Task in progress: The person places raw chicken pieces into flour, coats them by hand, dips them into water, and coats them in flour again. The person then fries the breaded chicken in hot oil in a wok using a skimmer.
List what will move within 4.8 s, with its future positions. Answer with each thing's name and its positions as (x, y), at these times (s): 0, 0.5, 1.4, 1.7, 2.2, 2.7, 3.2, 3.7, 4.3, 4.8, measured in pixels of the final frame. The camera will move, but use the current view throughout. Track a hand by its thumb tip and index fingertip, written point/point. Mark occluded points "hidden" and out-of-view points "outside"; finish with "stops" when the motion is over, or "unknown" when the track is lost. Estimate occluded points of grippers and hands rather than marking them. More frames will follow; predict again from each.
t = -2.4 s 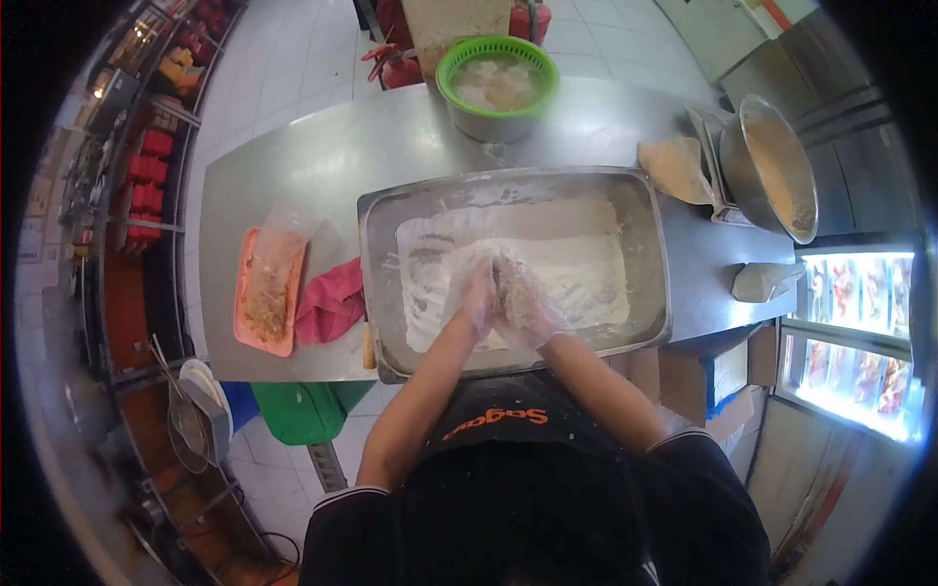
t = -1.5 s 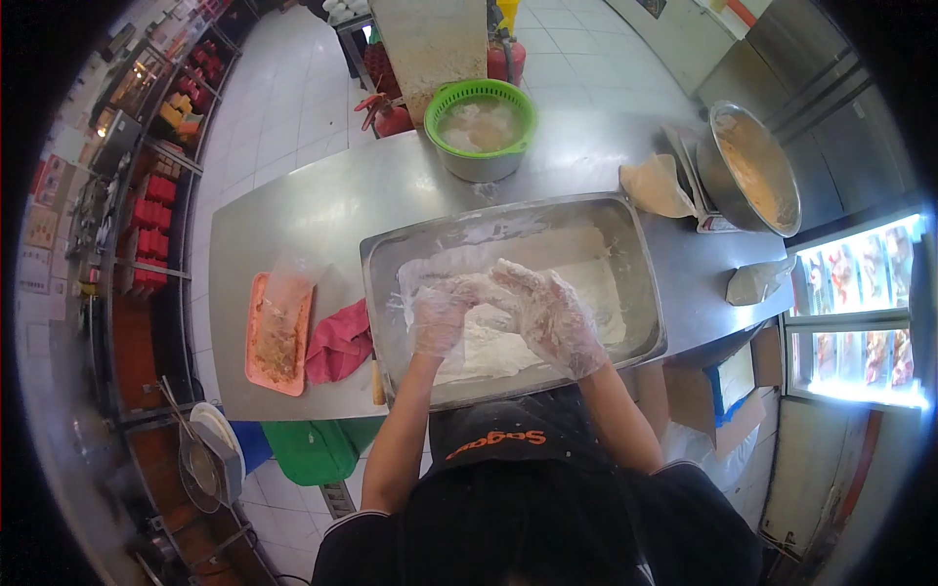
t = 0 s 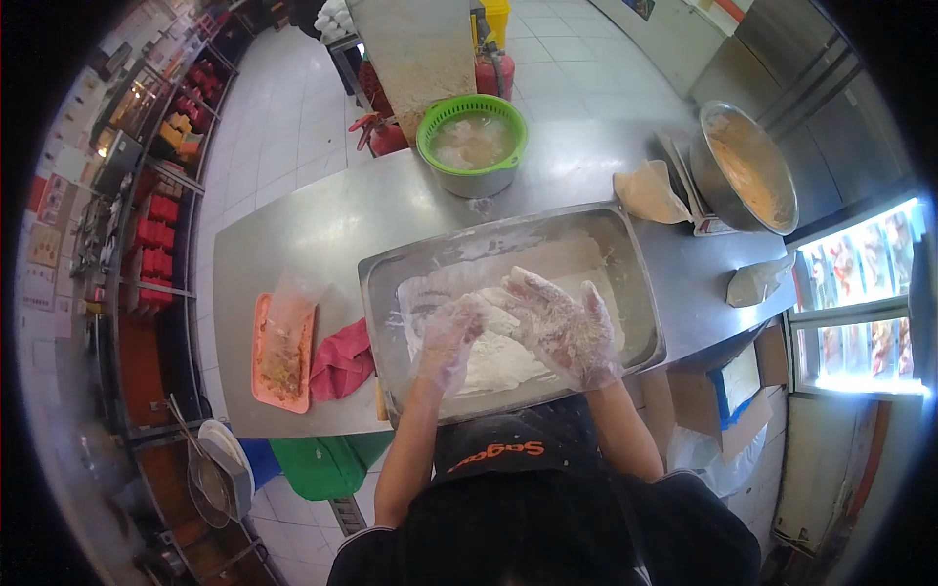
left hand: (468, 307)/(471, 303) (468, 291)/(472, 291) (415, 293)/(445, 282) (330, 341)/(366, 320) (277, 505)/(282, 483) outside outside outside/(294, 584) (273, 521)/(280, 518) (260, 572)/(263, 570)
right hand: (595, 282)/(523, 276) (545, 297)/(490, 301) (492, 340)/(516, 296) (477, 314)/(492, 294) (307, 531)/(305, 520) outside outside outside (272, 521)/(272, 518) (310, 484)/(310, 473)

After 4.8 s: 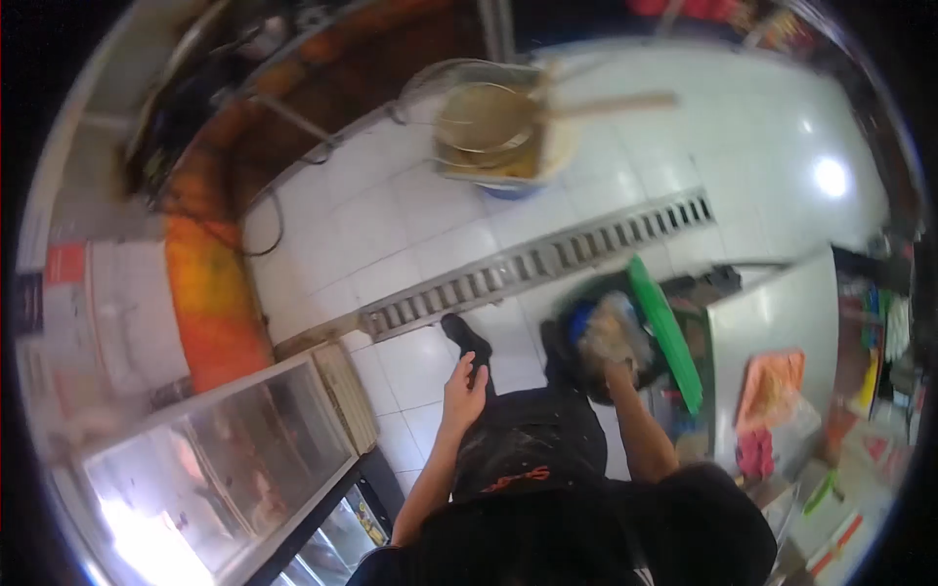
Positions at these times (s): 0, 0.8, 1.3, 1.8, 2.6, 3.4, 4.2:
small wire mesh skimmer: (255, 27) (255, 27) (255, 27) (258, 22) outside (157, 84) (158, 108)
left hand: (486, 369)/(474, 355) (218, 244)/(239, 233) (257, 259)/(258, 264) (211, 212)/(215, 212) (163, 185)/(168, 184) (160, 180)/(161, 181) (172, 249)/(172, 245)
right hand: (599, 358)/(606, 349) (232, 238)/(231, 224) (214, 40)/(208, 50) (231, 39)/(232, 38) (203, 29)/(207, 25) (143, 101)/(145, 99) (137, 118)/(137, 119)

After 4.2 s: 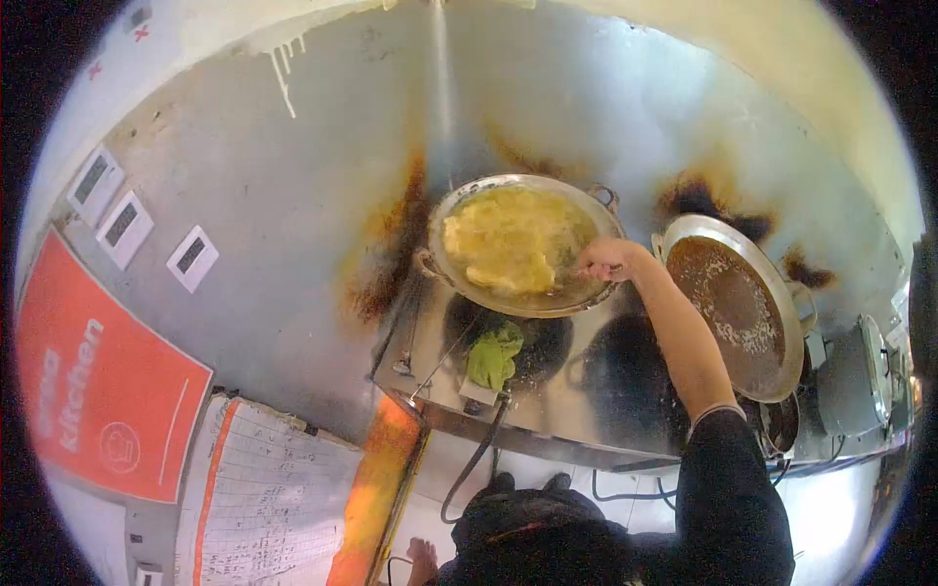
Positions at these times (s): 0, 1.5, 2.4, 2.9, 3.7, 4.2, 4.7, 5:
small wire mesh skimmer: (563, 258) (552, 199) (563, 258) (522, 269) (547, 230) (531, 218) (544, 214) (540, 193)
left hand: (412, 542)/(417, 539) (443, 523)/(440, 519) (450, 530)/(447, 534) (445, 515)/(439, 513) (445, 539)/(440, 535) (440, 527)/(437, 524) (453, 542)/(450, 539) (431, 510)/(431, 508)
right hand: (578, 269)/(580, 274) (612, 242)/(613, 243) (602, 276)/(606, 279) (560, 284)/(569, 290) (578, 259)/(586, 265) (577, 267)/(579, 267) (614, 254)/(614, 255) (583, 228)/(583, 230)

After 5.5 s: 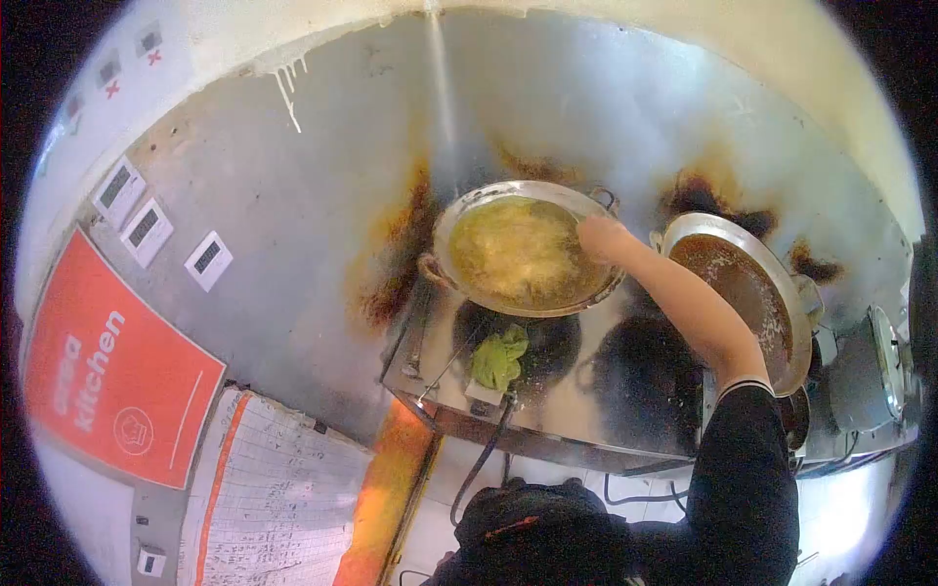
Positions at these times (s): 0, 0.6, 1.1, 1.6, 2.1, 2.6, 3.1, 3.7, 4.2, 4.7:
small wire mesh skimmer: (550, 240) (550, 261) (562, 237) (569, 229) (540, 238) (615, 207) (799, 268) (769, 306) (756, 326) (768, 284)
left hand: (461, 549)/(458, 546) (455, 517)/(452, 517) (460, 539)/(456, 537) (449, 523)/(447, 519) (451, 533)/(446, 532) (450, 512)/(446, 509) (495, 489)/(493, 485) (541, 549)/(535, 541) (546, 539)/(540, 533) (548, 502)/(540, 497)
right hand: (593, 243)/(592, 241) (577, 272)/(584, 272) (594, 261)/(595, 265) (617, 246)/(618, 243) (613, 272)/(614, 272) (639, 297)/(632, 301) (801, 352)/(800, 349) (790, 355)/(792, 354) (790, 360)/(786, 368) (802, 348)/(794, 351)

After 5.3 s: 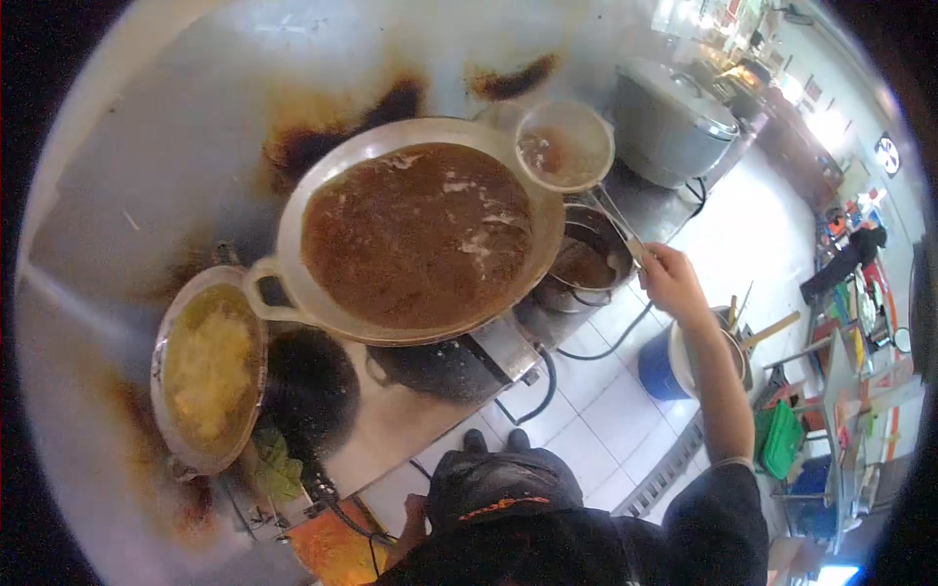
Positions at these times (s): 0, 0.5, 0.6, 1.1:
small wire mesh skimmer: (564, 146) (600, 230) (608, 231) (597, 230)
left hand: (428, 497)/(421, 499) (421, 480)/(413, 482) (420, 479)/(414, 482) (428, 483)/(423, 485)
right hand: (642, 256)/(634, 265) (670, 322)/(663, 302) (672, 322)/(665, 299) (646, 307)/(641, 305)

